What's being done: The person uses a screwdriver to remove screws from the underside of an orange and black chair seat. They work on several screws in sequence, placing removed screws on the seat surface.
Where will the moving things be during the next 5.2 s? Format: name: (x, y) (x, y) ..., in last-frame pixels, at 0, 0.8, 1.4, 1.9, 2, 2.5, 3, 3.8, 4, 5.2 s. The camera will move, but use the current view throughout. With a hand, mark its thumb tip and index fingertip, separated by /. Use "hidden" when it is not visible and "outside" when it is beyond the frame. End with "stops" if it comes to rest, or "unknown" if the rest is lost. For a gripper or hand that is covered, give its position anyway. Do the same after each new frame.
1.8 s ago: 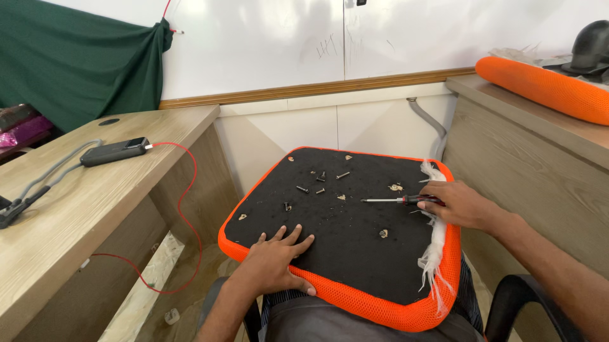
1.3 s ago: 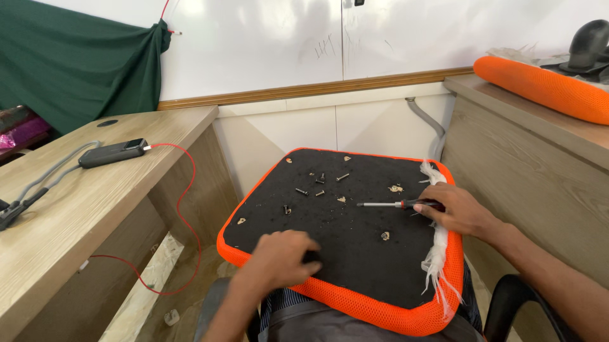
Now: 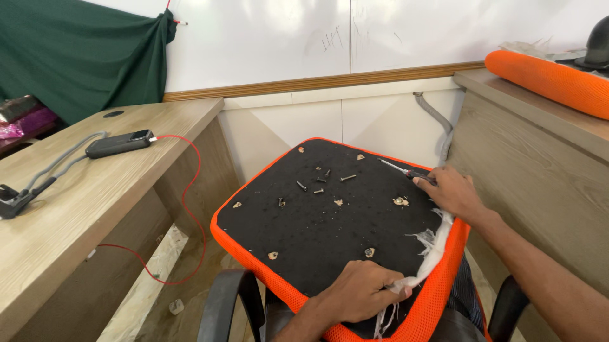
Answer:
orange and black chair seat: (341, 226) (346, 232) (352, 232) (364, 228) stops
red and black screwdriver: (411, 174) (439, 194) (435, 182) (452, 203) (454, 208) (434, 188) (416, 209) (347, 212) (343, 213) (334, 212)
small metal screw: (370, 252) (370, 252) (370, 252) (370, 252) (370, 252) (370, 252) (356, 250) (334, 249) stops
left hand: (407, 290)/(397, 298) (343, 282)/(343, 291) (265, 229)/(241, 225) (271, 209)/(261, 203) (275, 202)/(265, 191) (307, 207)/(301, 187) (367, 237)/(366, 220) (337, 243)/(341, 236) (337, 243)/(340, 236) (332, 241)/(336, 233)
right hand: (417, 182)/(430, 183) (441, 207)/(457, 209) (432, 189)/(448, 201) (450, 214)/(471, 226) (451, 218)/(470, 229) (432, 205)/(450, 216) (425, 196)/(433, 198) (338, 195)/(355, 194) (329, 198)/(348, 195) (328, 173)/(331, 201)

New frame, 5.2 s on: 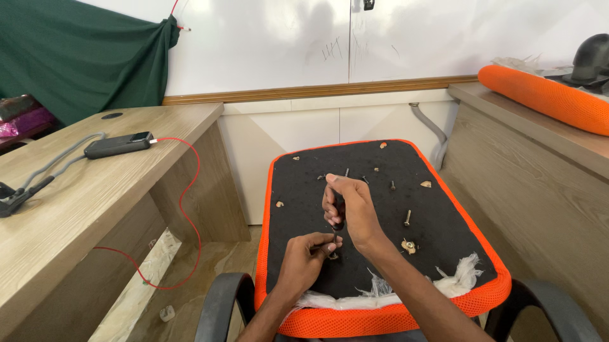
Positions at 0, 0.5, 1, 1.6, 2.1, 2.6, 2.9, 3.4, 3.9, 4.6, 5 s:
red and black screwdriver: (338, 216) (340, 216) (413, 200) (442, 214) (443, 216) (443, 216) (445, 217) (423, 207) (426, 204) stops
left hand: (334, 245)/(337, 237) (335, 245)/(339, 239) (346, 249)/(331, 230) (403, 241)/(410, 236) (400, 243)/(409, 236) (402, 247)/(409, 237) (402, 248)/(408, 236) (408, 248)/(407, 237) stops
right hand: (333, 177)/(335, 205) (337, 180)/(333, 208) (409, 170)/(407, 181) (442, 184)/(440, 199) (446, 186)/(441, 197) (445, 189)/(441, 199) (449, 188)/(445, 198) (403, 201)/(423, 193) (421, 207)/(422, 191) (429, 207)/(424, 188) (430, 205)/(426, 187)

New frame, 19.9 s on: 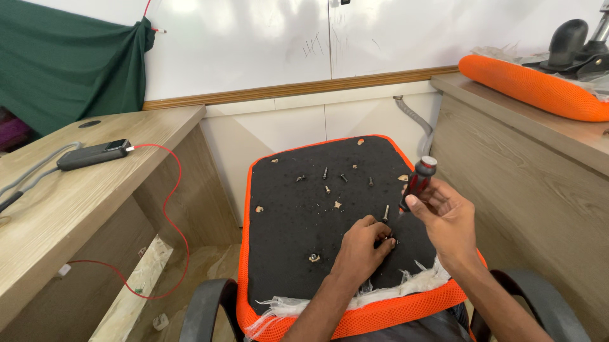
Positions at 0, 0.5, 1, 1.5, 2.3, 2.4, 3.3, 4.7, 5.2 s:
right hand: (408, 198)/(411, 179) (412, 196)/(412, 177) (406, 200)/(409, 182) (396, 206)/(403, 183) (404, 200)/(405, 182) (403, 202)/(406, 183) (402, 199)/(411, 179) (402, 198)/(409, 176) (397, 200)/(410, 179)

